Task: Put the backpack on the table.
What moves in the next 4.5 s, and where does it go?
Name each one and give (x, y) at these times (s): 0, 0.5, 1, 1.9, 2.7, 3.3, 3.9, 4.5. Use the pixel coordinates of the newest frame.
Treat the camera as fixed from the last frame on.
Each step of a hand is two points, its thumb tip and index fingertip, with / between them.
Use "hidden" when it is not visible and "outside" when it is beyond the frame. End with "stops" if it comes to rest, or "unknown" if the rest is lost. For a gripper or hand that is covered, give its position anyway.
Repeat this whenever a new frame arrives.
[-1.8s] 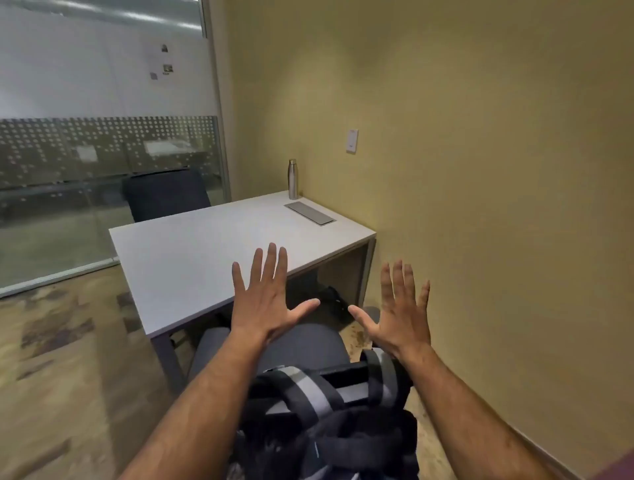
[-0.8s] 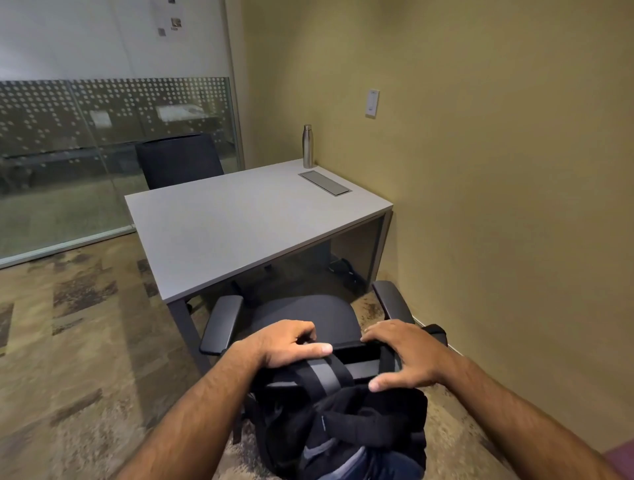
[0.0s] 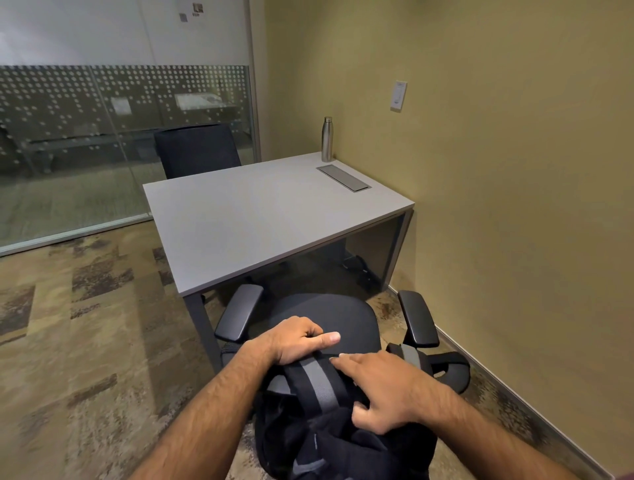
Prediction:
black backpack with gray straps: (347, 440) (337, 439) (331, 441) (341, 451) (421, 450) outside (513, 475) (572, 408)
left hand: (342, 336)/(304, 347) (314, 343)/(284, 345) (296, 338)/(257, 338) (291, 422)/(246, 374) (405, 467)/(342, 411) (522, 471)/(468, 469) (608, 424)/(552, 438) (580, 366)/(538, 360)
right hand: (358, 406)/(340, 370) (351, 407)/(365, 387) (348, 408)/(367, 389) (343, 407)/(358, 385) (417, 362)/(439, 362) (502, 389)/(536, 375) outside (602, 393)/(619, 369)

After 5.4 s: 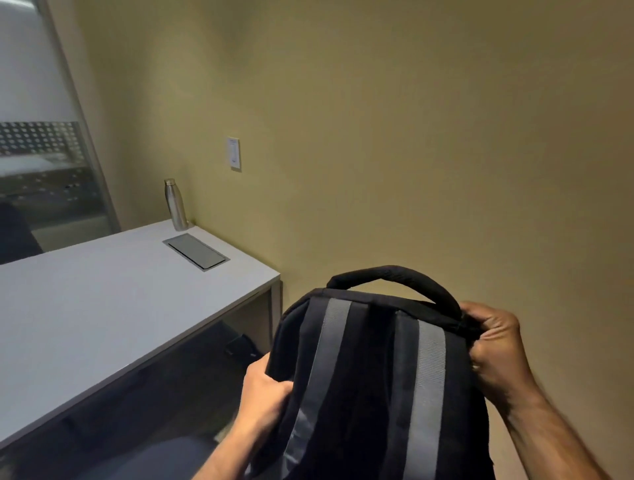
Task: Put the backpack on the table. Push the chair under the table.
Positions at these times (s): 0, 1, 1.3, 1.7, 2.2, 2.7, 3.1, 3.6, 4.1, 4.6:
black backpack with gray straps: (374, 401) (266, 231) (244, 214) (236, 210) (230, 219) (233, 220) (230, 224) stops
left hand: (304, 380)/(297, 380) (226, 197)/(224, 203) (217, 178)/(211, 177) (197, 173)/(202, 170) (198, 188)/(202, 187) (204, 184)/(209, 184) (210, 187)/(210, 187) (198, 201)/(198, 193) (216, 214)/(198, 212) (231, 244)/(205, 234)
right hand: (427, 341)/(425, 318) (306, 227)/(307, 210) (279, 208)/(279, 197) (264, 201)/(263, 194) (252, 208)/(256, 204) (252, 210)/(257, 207) (245, 213)/(251, 209) (244, 212)/(255, 206) (242, 231)/(255, 217) (249, 250)/(260, 229)

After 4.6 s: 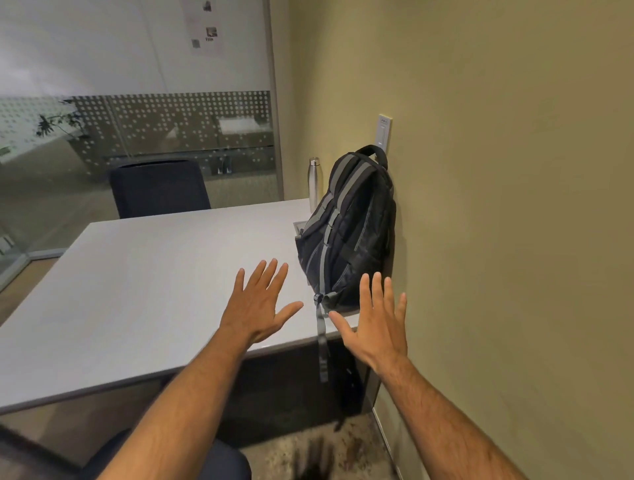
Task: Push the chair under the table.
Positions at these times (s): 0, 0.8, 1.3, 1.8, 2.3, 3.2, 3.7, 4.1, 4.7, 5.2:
dark office chair with armrests: (213, 463) (213, 463) (213, 463) (213, 463) (213, 463) outside outside outside outside outside
left hand: (301, 301)/(285, 263) (114, 438)/(115, 360) outside outside unknown
right hand: (333, 310)/(367, 275) (212, 418)/(273, 351) outside outside unknown

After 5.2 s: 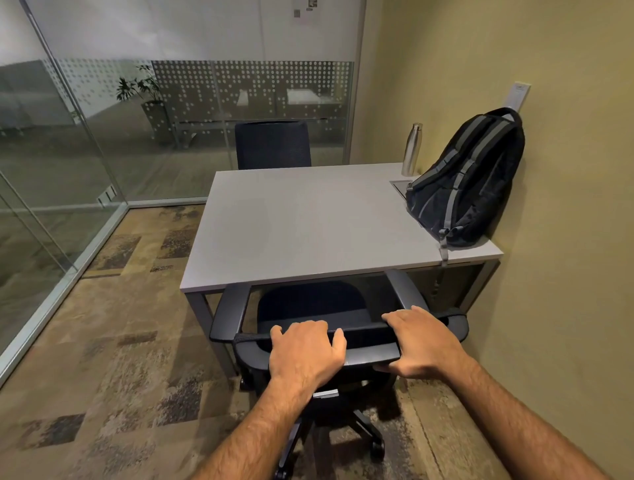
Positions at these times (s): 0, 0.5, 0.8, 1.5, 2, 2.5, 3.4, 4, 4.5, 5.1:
dark office chair with armrests: (337, 346) (338, 348) (323, 340) (323, 340) (324, 336) (322, 339) (317, 349) (327, 344) (327, 344) (324, 339)
left hand: (339, 328)/(324, 347) (354, 329)/(331, 339) (374, 324)/(349, 333) (407, 275)/(391, 276) (404, 275)/(396, 286) (400, 279)/(396, 297) (394, 296)/(394, 309) (343, 269)/(329, 268) (259, 271)/(241, 271) (234, 295)/(233, 301)
right hand: (371, 363)/(382, 327) (375, 361)/(381, 306) (381, 347)/(382, 307) (407, 278)/(418, 280) (401, 286)/(400, 287) (399, 287)/(398, 289) (394, 306)/(396, 308) (354, 274)/(366, 269) (265, 284)/(281, 272) (229, 300)/(245, 294)

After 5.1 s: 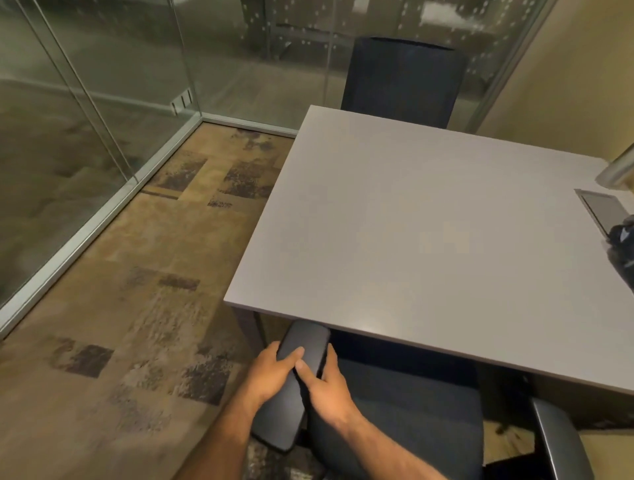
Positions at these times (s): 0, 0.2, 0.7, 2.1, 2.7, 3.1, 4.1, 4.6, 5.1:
dark office chair with armrests: (406, 421) (405, 419) (399, 419) (407, 455) (407, 455) (407, 455) (430, 462) (444, 457) (456, 450)
left hand: (301, 350)/(296, 350) (300, 351)/(300, 356) (298, 356)/(298, 361) (357, 373)/(327, 333) outside/(533, 464) unknown
right hand: (293, 363)/(317, 343) (290, 366)/(300, 355) (293, 373)/(292, 365) (357, 381)/(377, 352) outside unknown

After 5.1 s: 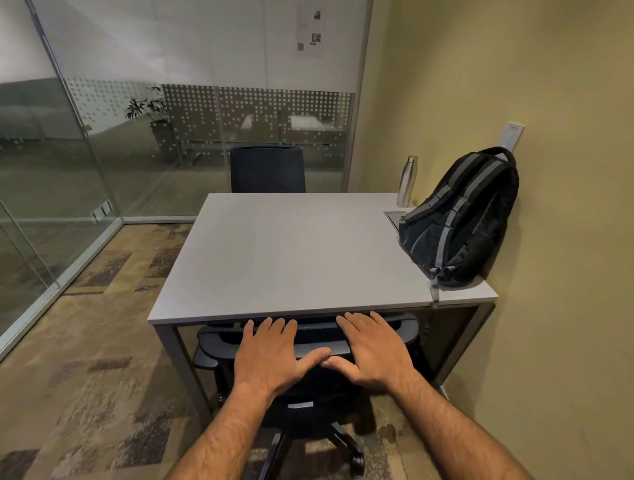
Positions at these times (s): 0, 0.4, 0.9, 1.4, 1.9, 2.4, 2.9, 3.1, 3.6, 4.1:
dark office chair with armrests: (309, 361) (316, 362) (313, 362) (314, 364) (314, 356) (309, 349) (316, 342) (319, 345) (313, 339) (288, 352)
left hand: (327, 350)/(291, 317) (345, 345)/(303, 317) (335, 344)/(298, 318) (336, 348)/(299, 320) (331, 355)/(299, 315) (317, 349)/(282, 335) (336, 346)/(304, 313) (341, 347)/(301, 329) (306, 295)/(287, 294) (215, 330)/(201, 338)
right hand: (323, 356)/(341, 315) (339, 350)/(351, 312) (331, 350)/(346, 313) (331, 356)/(344, 316) (329, 357)/(346, 319) (318, 349)/(342, 318) (336, 345)/(352, 315) (339, 350)/(354, 316) (318, 305)/(326, 297) (238, 325)/(253, 328)

